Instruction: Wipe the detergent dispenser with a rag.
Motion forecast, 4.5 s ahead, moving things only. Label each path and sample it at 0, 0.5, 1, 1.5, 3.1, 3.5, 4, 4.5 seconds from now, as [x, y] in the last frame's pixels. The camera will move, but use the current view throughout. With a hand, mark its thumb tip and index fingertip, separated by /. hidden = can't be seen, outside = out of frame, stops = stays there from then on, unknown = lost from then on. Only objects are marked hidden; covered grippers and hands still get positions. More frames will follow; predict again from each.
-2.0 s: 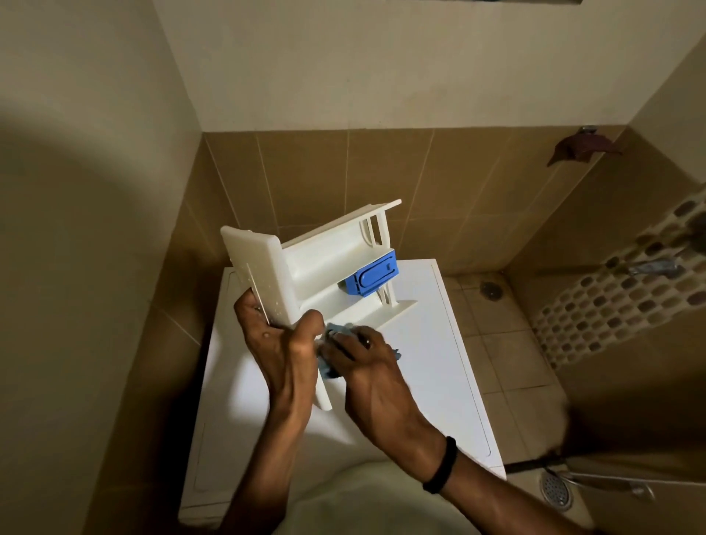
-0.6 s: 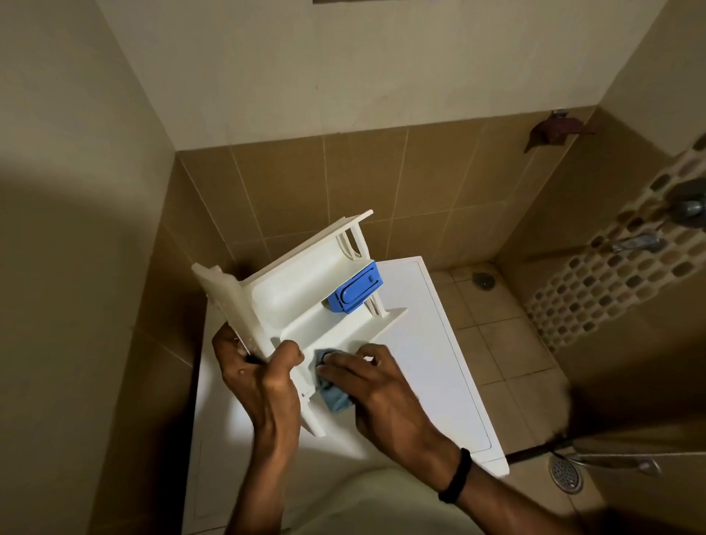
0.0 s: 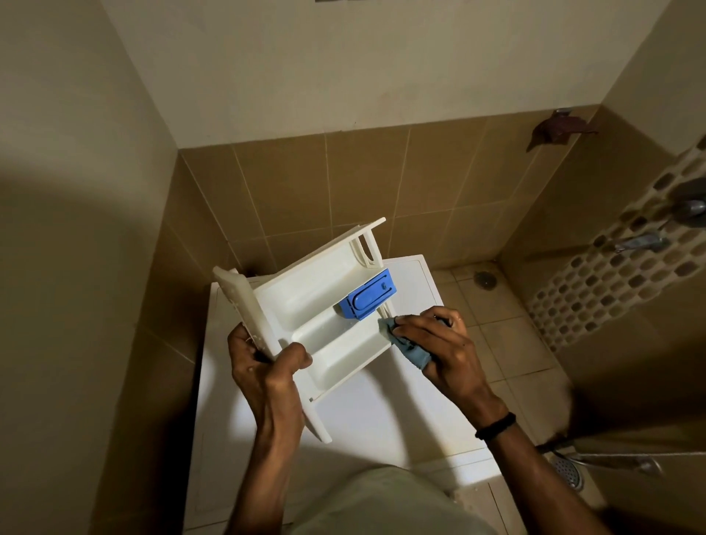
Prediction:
white detergent dispenser drawer: [316, 320] [314, 313] [308, 315] [316, 321] [314, 314] [307, 315] [331, 313] [320, 307]
blue-grey rag: [410, 344] [434, 314] [407, 318] [339, 354] [341, 391] [394, 345] [365, 327] [349, 341]
left hand: [305, 353]/[276, 315] [285, 350]/[266, 324] [283, 352]/[267, 332] [303, 351]/[272, 318] [281, 353]/[266, 360] [278, 363]/[267, 368] [310, 369]/[282, 342] [307, 363]/[279, 337]
right hand: [421, 329]/[404, 321] [443, 332]/[427, 292] [425, 343]/[420, 298] [355, 360]/[352, 358] [344, 376]/[337, 385] [402, 333]/[391, 324] [350, 333]/[345, 303] [325, 362]/[331, 348]

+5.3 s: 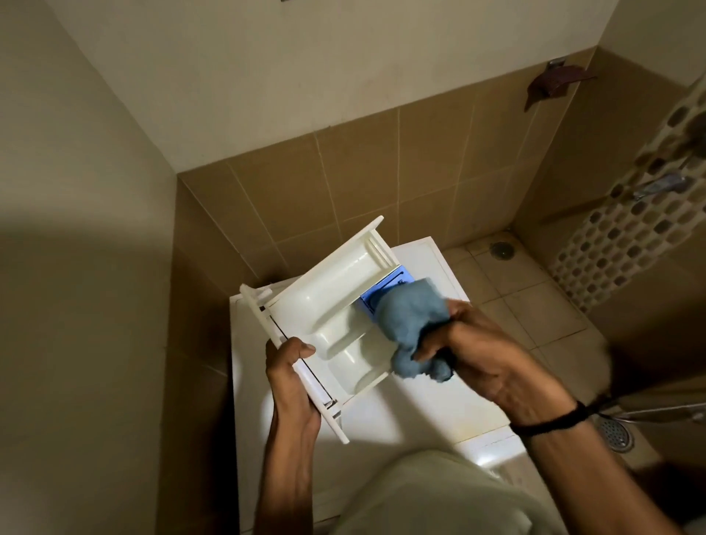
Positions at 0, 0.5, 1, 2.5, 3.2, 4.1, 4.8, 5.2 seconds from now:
white detergent dispenser drawer: [339, 322] [338, 328] [330, 319] [346, 333] [345, 330] [335, 341] [345, 330] [349, 333]
blue-grey rag: [414, 323] [403, 320] [327, 380] [351, 362] [341, 367] [402, 343] [356, 362] [368, 353]
left hand: [314, 351]/[301, 347] [319, 348]/[305, 343] [299, 318]/[296, 330] [328, 339]/[299, 324] [315, 334]/[293, 322] [291, 326]/[291, 329] [334, 348]/[298, 324] [350, 354]/[305, 326]
right hand: [421, 365]/[404, 342] [414, 350]/[408, 341] [351, 395]/[328, 376] [362, 374]/[354, 352] [353, 367]/[339, 366] [411, 367]/[391, 347] [347, 364]/[341, 361] [356, 356]/[358, 344]

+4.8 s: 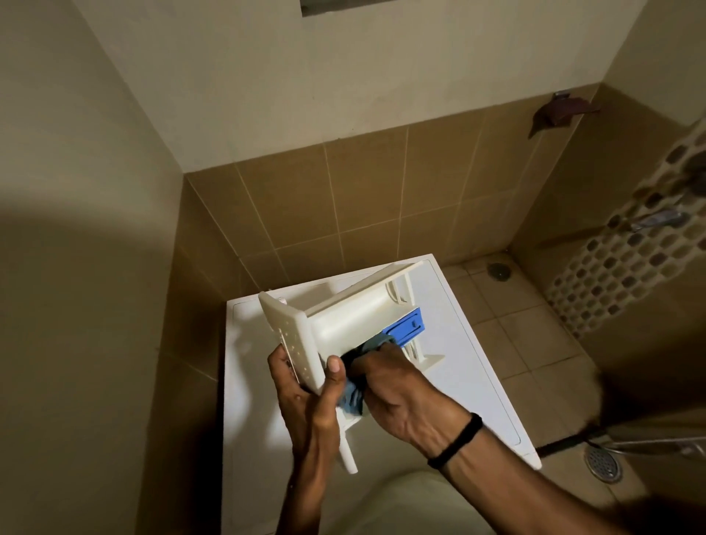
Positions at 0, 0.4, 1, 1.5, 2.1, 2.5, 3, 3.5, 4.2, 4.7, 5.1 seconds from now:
white detergent dispenser drawer: [349, 342] [353, 346] [360, 338] [354, 359] [349, 351] [346, 355] [347, 355] [354, 355] [344, 349] [344, 354] [348, 358]
blue-grey rag: [357, 375] [369, 367] [379, 389] [404, 331] [373, 363] [370, 377] [443, 346] [380, 333] [341, 351] [362, 351] [366, 359]
left hand: [338, 360]/[302, 333] [354, 368]/[308, 336] [325, 345]/[307, 324] [315, 340]/[308, 337] [318, 344]/[306, 337] [314, 343]/[306, 339] [295, 337]/[307, 337] [351, 371]/[310, 337] [344, 377]/[295, 339] stops
right hand: [347, 376]/[343, 373] [357, 369]/[359, 357] [395, 400]/[368, 385] [415, 371]/[394, 333] [390, 368]/[376, 361] [408, 370]/[373, 357] [445, 348]/[427, 338] [384, 355]/[369, 334] [369, 375]/[334, 352] [391, 356]/[366, 332] [392, 356]/[364, 338]

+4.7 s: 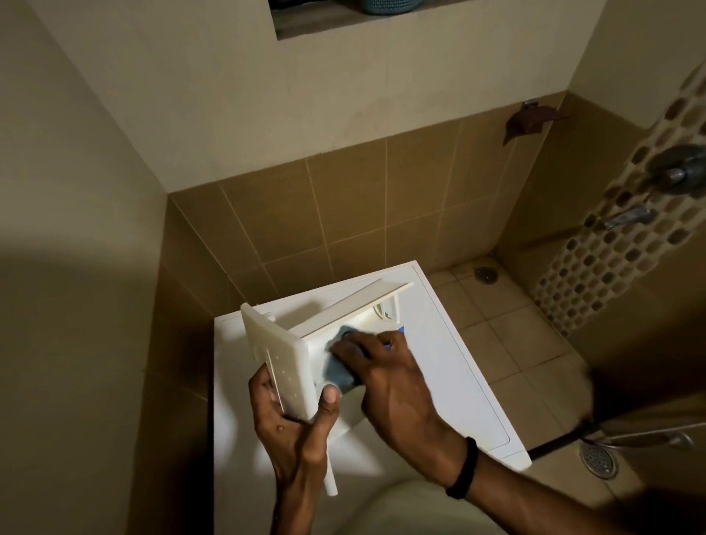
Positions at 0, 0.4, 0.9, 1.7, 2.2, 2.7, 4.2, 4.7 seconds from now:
white detergent dispenser drawer: [327, 362] [331, 366] [339, 376] [359, 376] [339, 373] [350, 379] [353, 378] [364, 394]
blue-grey rag: [345, 359] [350, 367] [376, 379] [316, 355] [370, 344] [318, 347] [435, 318] [330, 324]
left hand: [331, 391]/[282, 354] [332, 386]/[292, 353] [299, 369]/[296, 358] [310, 372]/[310, 359] [302, 369]/[295, 360] [310, 377]/[294, 365] [287, 353]/[300, 353] [324, 371]/[317, 362]
right hand: [373, 361]/[349, 340] [375, 361]/[348, 346] [391, 380]/[358, 356] [307, 369]/[322, 365] [381, 335]/[367, 329] [308, 354]/[319, 365] [441, 308]/[429, 309] [320, 358]/[311, 339]

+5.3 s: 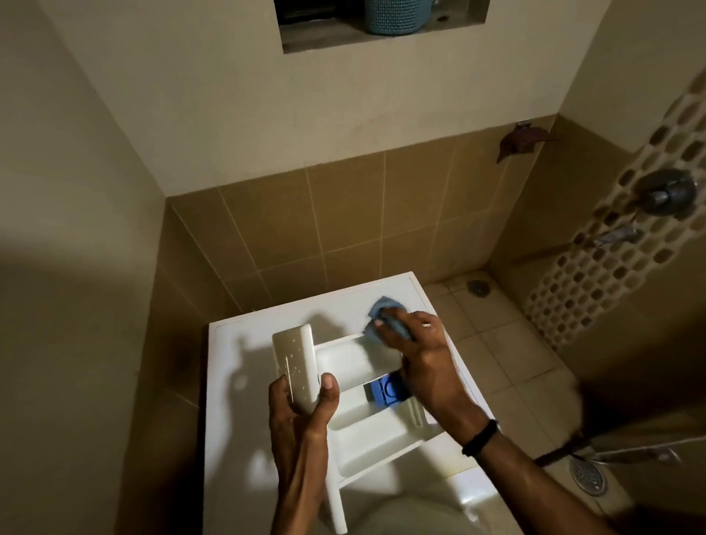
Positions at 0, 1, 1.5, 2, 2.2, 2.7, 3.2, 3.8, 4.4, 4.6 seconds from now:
white detergent dispenser drawer: [355, 404] [355, 398] [346, 408] [337, 419] [332, 419] [342, 435] [353, 419] [358, 400] [376, 394] [361, 380]
blue-grey rag: [386, 320] [437, 334] [437, 345] [437, 359] [430, 365] [434, 393] [495, 340] [350, 353] [327, 398] [331, 450]
left hand: [325, 381]/[310, 371] [300, 372]/[301, 370] unknown
right hand: [406, 353]/[381, 325] [445, 337]/[420, 314] unknown

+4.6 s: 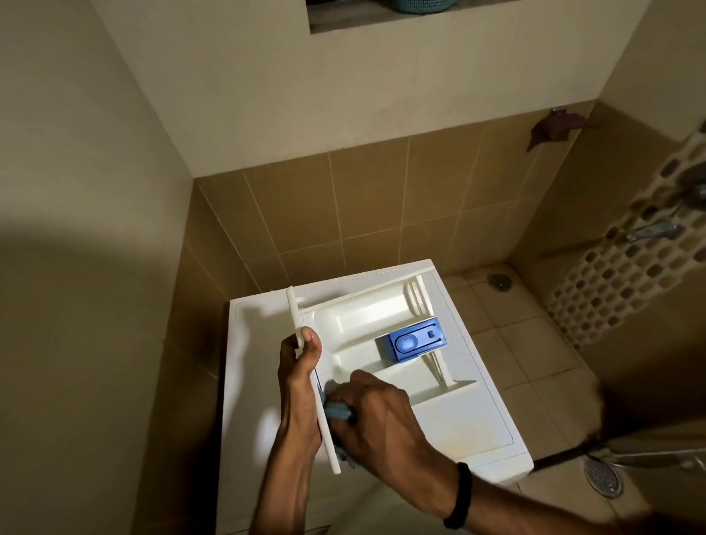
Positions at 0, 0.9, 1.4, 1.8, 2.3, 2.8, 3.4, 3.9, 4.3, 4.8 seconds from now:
white detergent dispenser drawer: [372, 355] [338, 334] [335, 334] [357, 362] [354, 365] [370, 387] [364, 392] [369, 374] [372, 398] [380, 414]
blue-grey rag: [340, 417] [341, 423] [380, 402] [382, 379] [380, 380] [400, 334] [403, 330] [453, 294] [455, 348] [403, 355]
left hand: [312, 332]/[327, 341] [289, 320]/[298, 325] [279, 316]/[307, 319] [294, 340]/[300, 340] [295, 330]/[306, 371] [323, 341]/[319, 385] [311, 336]/[299, 391] [296, 328]/[298, 376] [285, 328]/[301, 360] [297, 334]/[303, 387]
right hand: [335, 409]/[334, 420] [343, 422]/[335, 420] [383, 395]/[374, 364] [381, 357]/[375, 348] [380, 375]/[364, 352] [411, 321]/[406, 325] [411, 316]/[409, 327] [459, 281]/[456, 301] [425, 315]/[423, 348] [407, 318]/[435, 360]

